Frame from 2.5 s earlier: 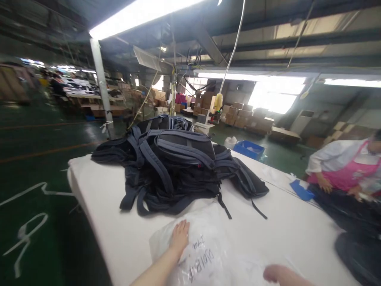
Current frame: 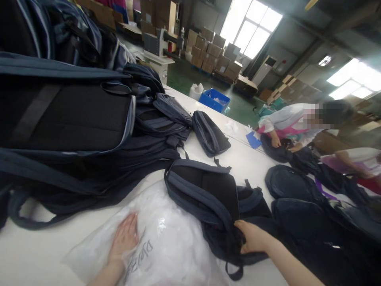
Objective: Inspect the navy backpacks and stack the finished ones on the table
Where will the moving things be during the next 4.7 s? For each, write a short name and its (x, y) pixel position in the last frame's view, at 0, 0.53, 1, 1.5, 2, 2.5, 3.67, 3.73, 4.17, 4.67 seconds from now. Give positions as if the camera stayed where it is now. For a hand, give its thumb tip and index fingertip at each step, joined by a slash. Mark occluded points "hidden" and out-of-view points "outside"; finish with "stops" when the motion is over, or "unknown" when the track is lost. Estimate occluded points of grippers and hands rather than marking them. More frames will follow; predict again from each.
slim navy backpack: (210, 133) (210, 133) (212, 134) (233, 152) (236, 210) hidden hidden hidden hidden hidden
navy backpack with black mesh back: (65, 111) (65, 111) (65, 111) (65, 111) (65, 111) (65, 111) hidden hidden (208, 203) (208, 203)
left hand: (134, 235)/(136, 217) (131, 239)/(135, 220) (129, 244)/(135, 223) (133, 235)/(136, 218) (135, 235)/(137, 217) (138, 238)/(139, 217) (136, 235)/(140, 216) (136, 236)/(139, 216) (137, 236)/(140, 217) (138, 239)/(141, 218)
right hand: (246, 252)/(234, 227) (213, 148)/(209, 154) (213, 145)/(211, 148) (263, 171)/(263, 172) unknown

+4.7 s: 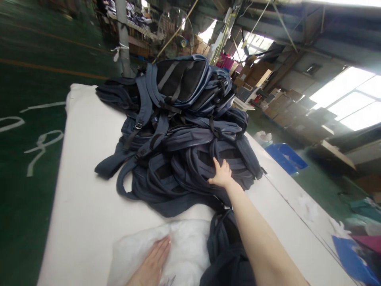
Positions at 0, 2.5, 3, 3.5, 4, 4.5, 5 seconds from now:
navy backpack with black mesh back: (229, 163) outside stops
navy backpack with front zip and silver logo: (250, 159) (250, 159) (265, 190) (267, 194) (268, 195) (301, 201) hidden
left hand: (156, 271)/(169, 245) (160, 257)/(170, 240) (154, 271)/(167, 244) (154, 269)/(166, 245) (154, 269)/(166, 244) (159, 266)/(168, 243) (163, 261)/(170, 239)
right hand: (211, 181)/(217, 159) outside (275, 194)/(282, 187) (274, 200)/(274, 199) (256, 223)/(264, 203) (332, 225)/(335, 219) unknown

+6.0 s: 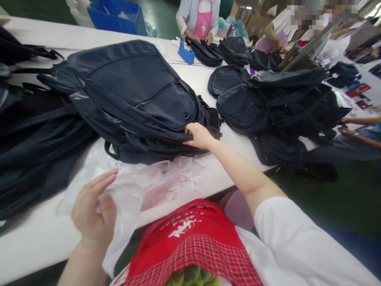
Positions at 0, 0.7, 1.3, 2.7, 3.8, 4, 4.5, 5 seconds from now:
navy backpack with front zip and silver logo: (134, 87) (183, 117) (256, 165) (259, 173) (236, 172) (232, 173) (228, 174) (247, 180)
small white cloth: (124, 218) hidden hidden (265, 203) (246, 215) (242, 214) (236, 212) (235, 215)
right hand: (185, 143)/(188, 135) (209, 139)/(213, 138) (257, 159)/(256, 158) (259, 166)/(256, 161) (259, 167)/(257, 162) (258, 167)/(256, 162) (252, 154)/(248, 148) (259, 165)/(253, 163)

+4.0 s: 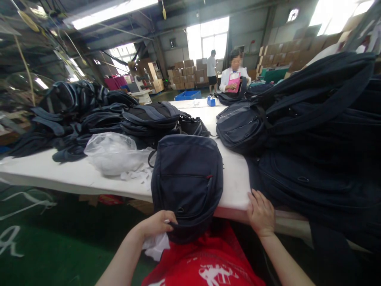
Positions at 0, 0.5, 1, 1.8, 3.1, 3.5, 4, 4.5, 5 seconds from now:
navy backpack with front zip and silver logo: (188, 183) (185, 185) (198, 197) (198, 175) (198, 173) (200, 170) (204, 175) (199, 175) (201, 178)
small white cloth: (156, 246) (163, 250) (152, 245) (181, 254) (193, 242) (165, 212) (164, 219) (165, 225) (168, 237)
left hand: (170, 232)/(176, 231) (168, 234)/(178, 231) (144, 226)/(159, 213) (200, 226)/(201, 226) (195, 211)/(194, 219) (159, 190)/(158, 198) (162, 194)/(160, 202) (162, 199)/(162, 206) (171, 206)/(170, 210)
right hand: (249, 205)/(248, 194) (219, 163)/(223, 159) (235, 188)/(235, 188) (209, 223)/(208, 221) (221, 193)/(221, 206) (234, 181)/(238, 194) (236, 194)/(245, 214) (206, 202)/(211, 202) (211, 200)/(213, 189)

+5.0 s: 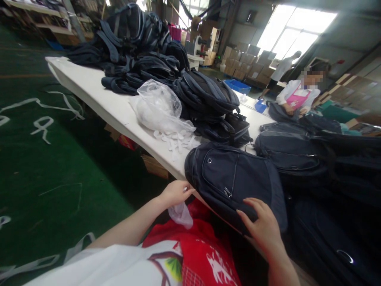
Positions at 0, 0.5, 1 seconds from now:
navy backpack with front zip and silver logo: (236, 184) (235, 181) (250, 159)
small white cloth: (181, 215) (198, 229) (240, 195)
left hand: (194, 190)/(190, 193) (213, 207)/(210, 206) (232, 161)/(235, 161)
right hand: (239, 212)/(244, 203) (234, 205)/(232, 201) (287, 182)/(276, 185)

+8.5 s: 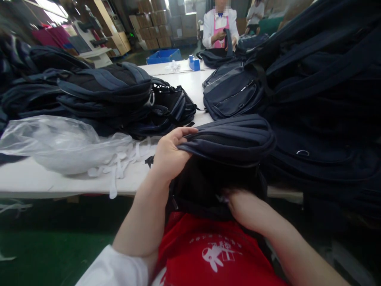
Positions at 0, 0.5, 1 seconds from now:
left hand: (200, 147)/(197, 132) (172, 130)/(165, 120) (175, 142)/(170, 124)
right hand: (231, 200)/(219, 196) (207, 250)/(184, 226) (238, 224)/(223, 220)

